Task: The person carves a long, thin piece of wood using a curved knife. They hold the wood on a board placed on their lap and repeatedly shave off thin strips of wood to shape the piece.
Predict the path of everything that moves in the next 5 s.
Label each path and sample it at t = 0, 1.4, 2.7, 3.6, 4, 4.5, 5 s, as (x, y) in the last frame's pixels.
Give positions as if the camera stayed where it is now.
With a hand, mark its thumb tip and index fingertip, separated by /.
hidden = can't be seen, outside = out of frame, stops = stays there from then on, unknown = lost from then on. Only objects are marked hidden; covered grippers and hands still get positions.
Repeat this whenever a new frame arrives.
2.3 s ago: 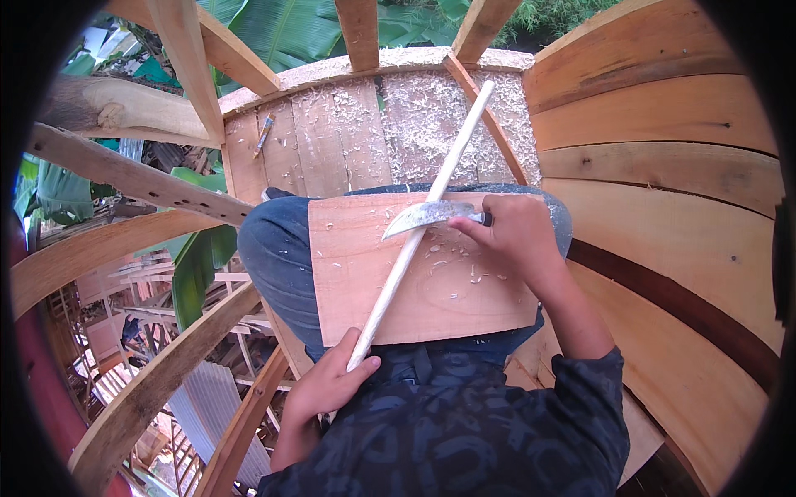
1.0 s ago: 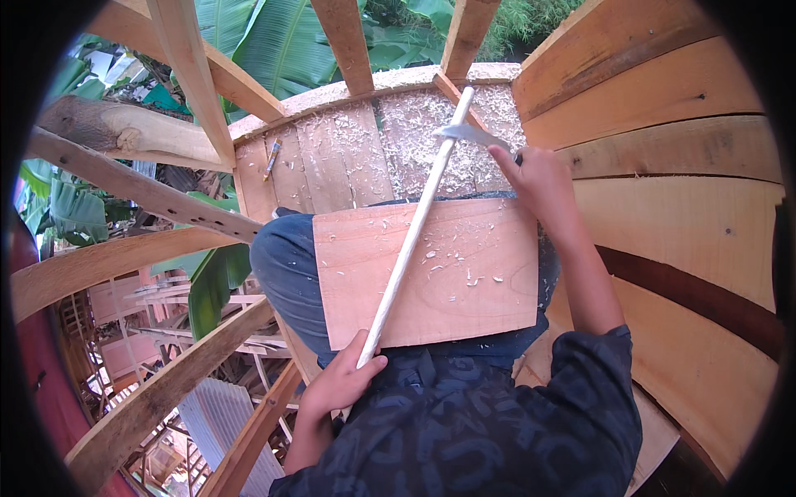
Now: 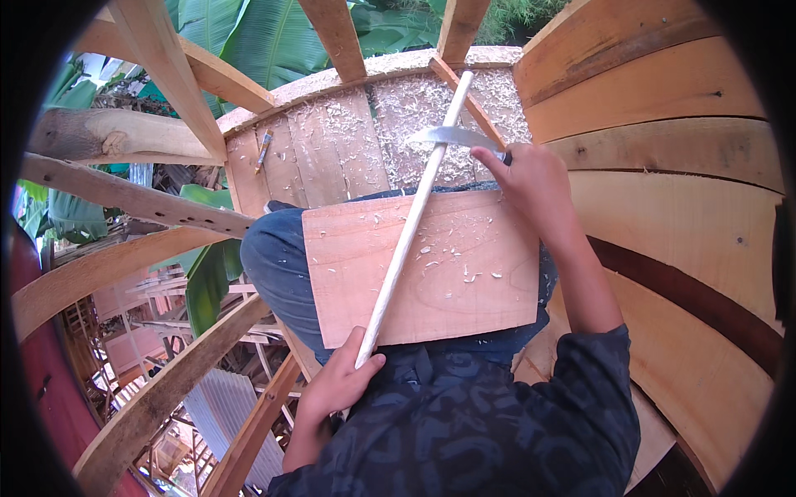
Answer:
long pale wooden stick: (410, 226) (413, 259) (407, 267) (408, 272) (412, 276) (416, 273) (373, 230)
curved knife: (470, 139) (453, 238) (440, 262) (466, 197) (543, 139) (538, 135) (472, 229)
left hand: (381, 357)/(369, 345) (379, 366)/(347, 358) (383, 384)/(359, 380) (381, 389)/(372, 385) (377, 394)/(370, 388) (374, 388)/(377, 382) (347, 366)/(323, 348)
right hand: (462, 165)/(505, 181) (456, 253)/(504, 242) (450, 264)/(498, 252) (461, 220)/(513, 219) (529, 160)/(559, 185) (532, 153)/(563, 182) (457, 259)/(477, 273)

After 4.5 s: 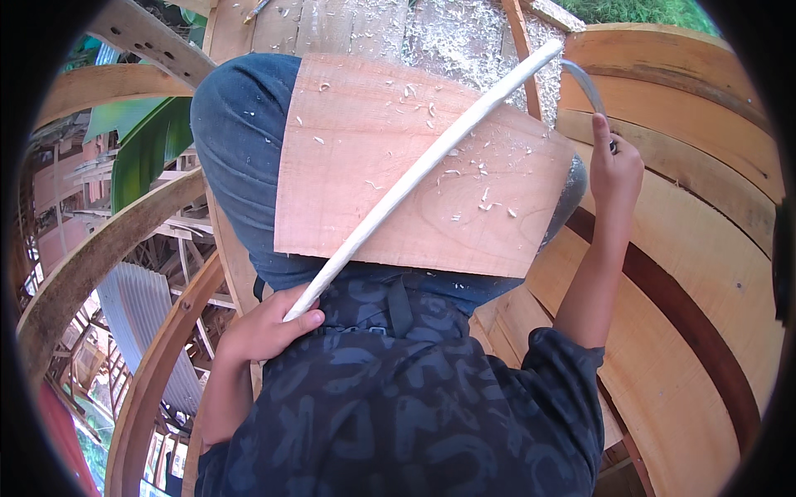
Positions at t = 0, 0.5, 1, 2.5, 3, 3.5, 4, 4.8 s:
long pale wooden stick: (408, 181) (387, 106) (437, 100) (455, 134) (455, 132) (469, 159) (466, 147) (474, 152)
curved knife: (595, 99) (508, 151) (483, 173) (541, 148) (454, 195) (578, 148) (454, 203) (465, 212)
left hand: (323, 315)/(323, 306) (300, 280)/(270, 250) (363, 240)/(325, 197) (363, 270)/(344, 223) (365, 270)/(350, 219) (362, 283)/(357, 228) (377, 274)/(363, 223) (387, 272)/(366, 226)
right hand: (586, 111)/(593, 153) (482, 177)/(492, 203) (488, 199)/(493, 215) (542, 164)/(555, 201) (454, 211)/(502, 221) (566, 159)/(575, 202) (461, 218)/(506, 231) (467, 225)/(516, 239)

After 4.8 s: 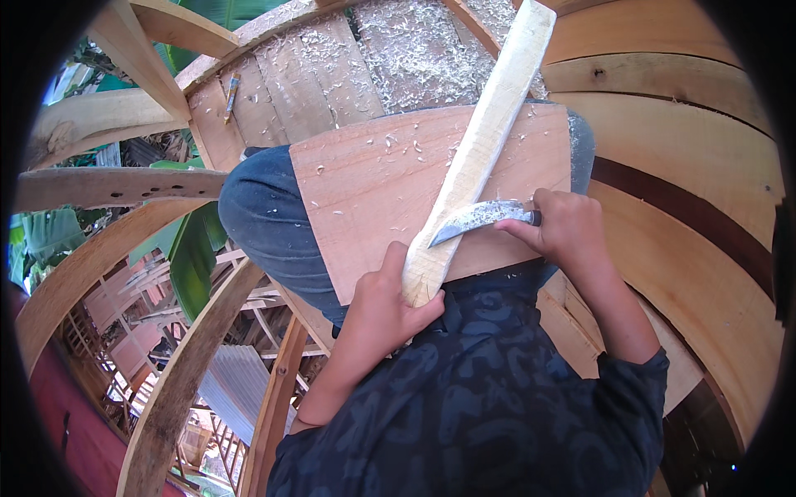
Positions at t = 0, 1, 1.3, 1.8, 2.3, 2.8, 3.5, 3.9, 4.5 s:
long pale wooden stick: (474, 159) (471, 158) (462, 155) (473, 152) (463, 148) (461, 150) (462, 150) (462, 153) (454, 154)
curved knife: (490, 214) (521, 150) (518, 142) (488, 180) (545, 109) (503, 141) (503, 124) (536, 76) (502, 121)
left hand: (439, 294)/(408, 261) (436, 297)/(410, 254) (432, 295)/(405, 254) (431, 297)/(407, 256) (428, 299)/(405, 256) (427, 300)/(403, 255) (425, 303)/(402, 266) (420, 309)/(398, 268) (403, 321)/(397, 268)
right hand: (495, 226)/(545, 219) (526, 173)/(572, 186) (517, 166)/(562, 173) (500, 185)/(547, 188) (541, 131)/(574, 161) (527, 140)/(563, 161) (531, 119)/(569, 141) (547, 94)/(579, 132) (528, 117)/(560, 144)

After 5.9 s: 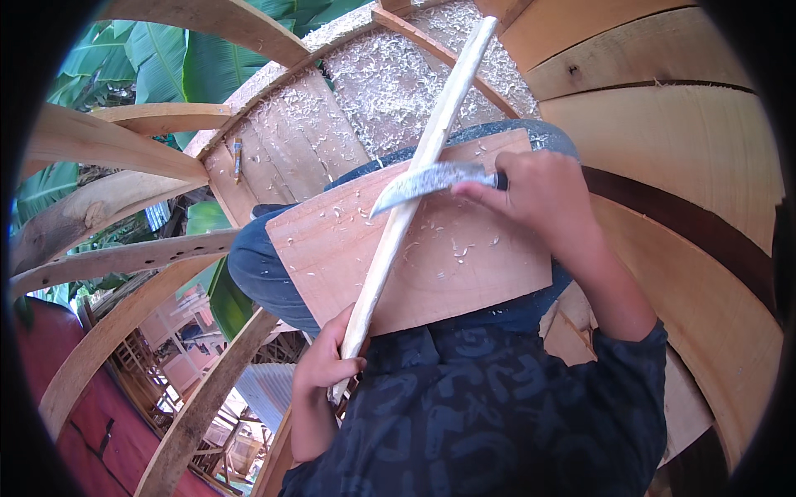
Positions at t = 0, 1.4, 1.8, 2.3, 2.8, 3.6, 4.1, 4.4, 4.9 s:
long pale wooden stick: (408, 204) (412, 191) (415, 179) (410, 184) (409, 191) (419, 192) (421, 202) (424, 207) (418, 208)
curved knife: (445, 178) (415, 166) (372, 253) (375, 243) (432, 185) (503, 116) (442, 188) (452, 179) (463, 173)
left hand: (364, 364)/(374, 313) (386, 342)/(359, 307) (366, 321)/(331, 300) (356, 319)/(338, 290) (361, 319)/(342, 294) (362, 322)/(344, 297) (365, 326)/(345, 306) stops
right hand: (463, 179)/(523, 176) (442, 211)/(463, 194) (404, 281)/(408, 254) (413, 270)/(424, 246) (461, 220)/(479, 213) (515, 167)/(532, 172) (479, 213)/(498, 214) (484, 209)/(503, 210) (494, 204)/(511, 205)

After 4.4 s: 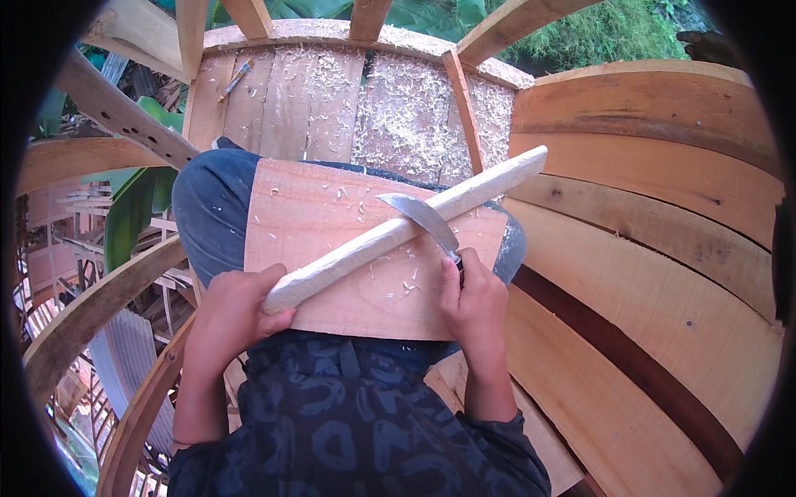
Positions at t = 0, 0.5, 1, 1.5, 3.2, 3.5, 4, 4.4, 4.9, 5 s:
long pale wooden stick: (398, 231) (394, 230) (390, 235) (389, 237) (394, 236) (384, 233) (373, 215) (306, 109) (339, 94) (337, 93)
curved knife: (432, 221) (441, 222) (404, 237) (493, 211) (515, 241) (421, 235) (442, 227) (520, 224) (517, 208) (519, 208)
left hand: (289, 315)/(276, 288) (286, 315)/(276, 287) (291, 314)/(276, 287) (291, 313)/(279, 287) (296, 312)/(283, 292) (298, 311)/(275, 290) (252, 311)/(238, 290) (158, 243)/(134, 234) (220, 126)/(228, 94) (222, 123)/(232, 91)
right hand: (448, 258)/(457, 265) (455, 257)/(464, 265) (426, 272)/(436, 279) (487, 253)/(493, 270) (506, 272)/(505, 288) (449, 262)/(459, 276) (445, 259)/(451, 267) (501, 252)/(501, 259) (496, 231)/(485, 234) (496, 230)/(486, 232)

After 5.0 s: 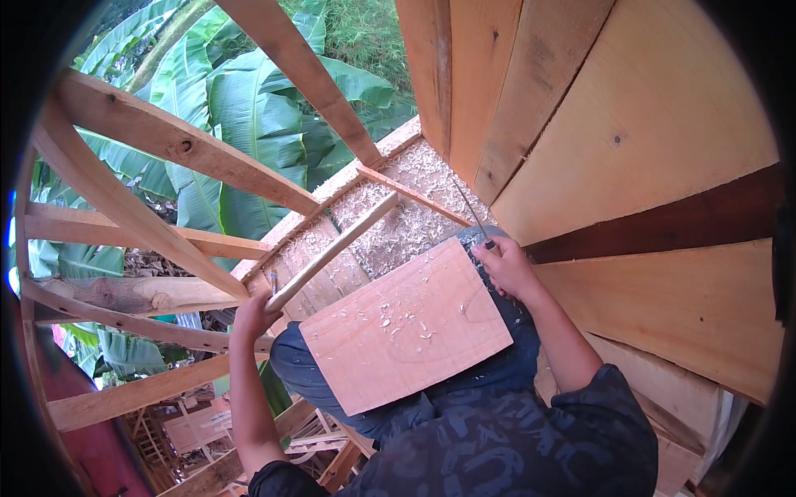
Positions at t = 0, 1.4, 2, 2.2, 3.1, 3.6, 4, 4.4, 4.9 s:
long pale wooden stick: (330, 252) (342, 249) (400, 305) (401, 308) (408, 319) (406, 320) (409, 332) (409, 329) (409, 336)
curved knife: (475, 216) (491, 204) (437, 297) (438, 299) (438, 245) (434, 247) (431, 302) (431, 240) (454, 204)
left hand: (280, 317)/(272, 297) (358, 360)/(347, 319) (414, 384)/(399, 364) (415, 389)/(399, 370) (408, 413)/(405, 389) (406, 417)/(412, 389) (404, 432)/(410, 409) (406, 428)/(409, 403) (400, 442)/(404, 423)
right hand: (472, 248)/(475, 254) (494, 232)/(503, 252) (451, 307)/(477, 302) (445, 307)/(477, 297) (447, 264)/(482, 262) (439, 256)/(479, 247) (437, 311)/(473, 296) (437, 258)/(475, 252) (459, 226)/(497, 233)

